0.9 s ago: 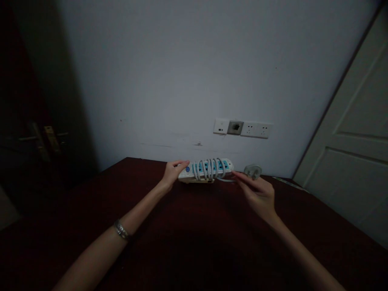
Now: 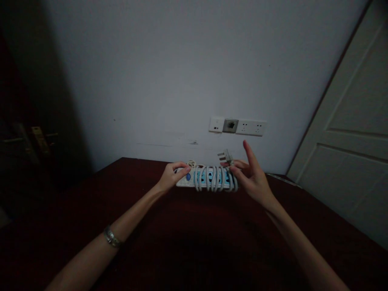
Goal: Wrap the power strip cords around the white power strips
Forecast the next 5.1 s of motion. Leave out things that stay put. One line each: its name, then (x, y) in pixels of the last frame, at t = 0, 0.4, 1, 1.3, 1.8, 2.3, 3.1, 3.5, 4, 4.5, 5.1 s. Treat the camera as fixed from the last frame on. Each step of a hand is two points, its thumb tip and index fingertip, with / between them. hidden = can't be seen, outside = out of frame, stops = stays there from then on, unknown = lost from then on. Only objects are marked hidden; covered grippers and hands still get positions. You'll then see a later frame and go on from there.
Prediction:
white power strip with blue sockets and grey cord: (206, 178) (209, 179) (195, 202) (195, 204) (195, 205) (199, 214) (189, 199) (196, 205) (192, 198) (187, 190) (188, 200)
left hand: (190, 168)/(190, 171) (193, 176)/(194, 177) (206, 182)/(209, 176) (208, 188)/(205, 176) (206, 192)/(206, 183) (208, 197)/(208, 195) (197, 182)/(200, 186) (205, 187)/(209, 179) (200, 174)/(206, 177) (196, 171)/(197, 169) (202, 197)/(200, 189)
right hand: (232, 168)/(243, 143) (228, 159)/(228, 154) (202, 174)/(201, 168) (201, 175)/(201, 169) (204, 176)/(202, 175) (211, 175)/(210, 172) (221, 170)/(217, 168) (232, 166)/(233, 164) (233, 165)/(234, 162) (211, 179)/(205, 161) (200, 186)/(195, 172)

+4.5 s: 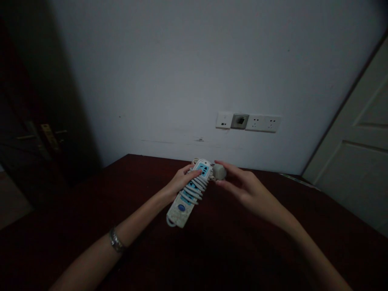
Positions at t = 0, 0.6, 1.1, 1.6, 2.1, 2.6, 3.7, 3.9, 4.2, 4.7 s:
white power strip with blue sockets and grey cord: (191, 192) (192, 203) (198, 206) (197, 197) (197, 202) (197, 209) (202, 205) (202, 206) (201, 208) (200, 209)
left hand: (201, 171)/(202, 169) (208, 199)/(205, 190) (218, 208)/(217, 191) (213, 194)/(205, 179) (209, 183)/(211, 176) (201, 185)/(207, 183) (200, 185)/(203, 184) (199, 186)/(202, 184) (198, 188)/(202, 188) (197, 186)/(200, 187)
right hand: (218, 182)/(211, 162) (206, 189)/(199, 173) (206, 184)/(204, 175) (210, 179)/(209, 173) (216, 179)/(214, 174) (216, 179)/(211, 175) (211, 178)/(207, 175) (211, 180)/(207, 174) (205, 186)/(204, 177) (205, 186)/(202, 177)

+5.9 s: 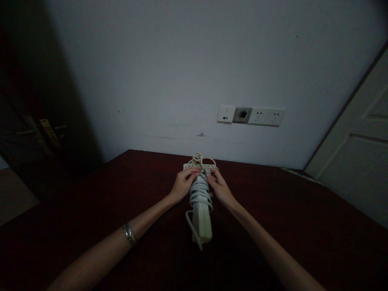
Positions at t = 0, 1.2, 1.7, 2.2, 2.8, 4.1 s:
white power strip with blue sockets and grey cord: (201, 204) (194, 199) (188, 193) (180, 183) (193, 177) (183, 175)
left hand: (198, 173)/(202, 174) (198, 168)/(199, 161) (193, 164)/(195, 159) (180, 157)/(185, 164) (186, 154)/(189, 153) (186, 152)/(194, 158)
right hand: (205, 175)/(206, 173) (207, 172)/(204, 157) (208, 170)/(208, 156) (184, 189)/(177, 194) (191, 186)/(193, 185) (201, 186)/(198, 184)

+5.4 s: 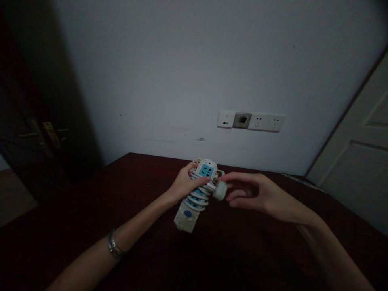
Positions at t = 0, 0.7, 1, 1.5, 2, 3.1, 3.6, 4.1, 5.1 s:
white power strip with blue sockets and grey cord: (196, 195) (208, 220) (203, 203) (194, 201) (197, 210) (198, 204) (196, 211) (196, 212) (207, 217)
left hand: (210, 178)/(205, 170) (232, 213)/(219, 194) (216, 180)/(210, 172) (216, 192)/(215, 176) (223, 207)/(225, 182) (215, 180)/(212, 165) (205, 181)/(208, 178) (204, 184)/(207, 182) (204, 185)/(205, 184)
right hand: (234, 206)/(218, 182) (211, 180)/(212, 175) (232, 165)/(232, 169) (206, 189)/(209, 190) (215, 186)/(216, 185) (219, 170)/(218, 173) (214, 174)/(216, 178) (214, 175)/(212, 181) (213, 174)/(210, 174)

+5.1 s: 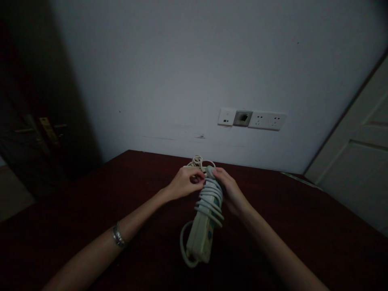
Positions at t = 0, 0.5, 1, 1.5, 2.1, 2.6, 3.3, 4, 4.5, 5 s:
white power strip with blue sockets and grey cord: (207, 214) (209, 216) (210, 214) (211, 218) (208, 217) (207, 216) (206, 212) (198, 207) (199, 207) (200, 211)
left hand: (204, 182)/(205, 181) (205, 180)/(206, 178) (206, 182)/(207, 180) (208, 183)/(206, 179) (206, 181)/(205, 178) (205, 181)/(207, 178) (206, 179)/(207, 179) (202, 173)/(206, 171) stops

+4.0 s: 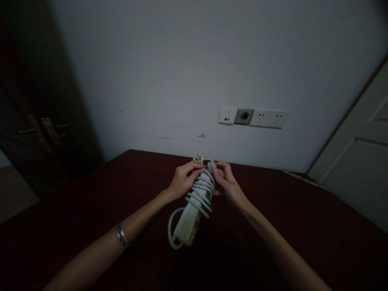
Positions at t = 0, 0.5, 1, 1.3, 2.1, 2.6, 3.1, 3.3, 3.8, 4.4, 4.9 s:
white power strip with blue sockets and grey cord: (196, 206) (197, 206) (198, 210) (194, 208) (198, 213) (197, 216) (202, 217) (207, 217) (199, 214) (195, 208) (199, 198)
left hand: (201, 171)/(205, 170) (202, 170)/(206, 168) (200, 169)/(205, 169) (199, 169)/(205, 168) (200, 175)/(206, 175) (201, 176)/(205, 178) (201, 175)/(208, 171) (203, 177)/(210, 170) (199, 171)/(204, 169) (198, 166)/(204, 161) (198, 167)/(202, 162)
right hand: (213, 170)/(213, 166) (214, 169)/(212, 167) (212, 168)/(207, 165) (206, 178)/(207, 163) (207, 182)/(205, 179) (208, 185)/(208, 187) (210, 184)/(206, 181) (210, 184)/(207, 180) (205, 180)/(201, 172) (212, 171)/(191, 179) (215, 170)/(202, 171)

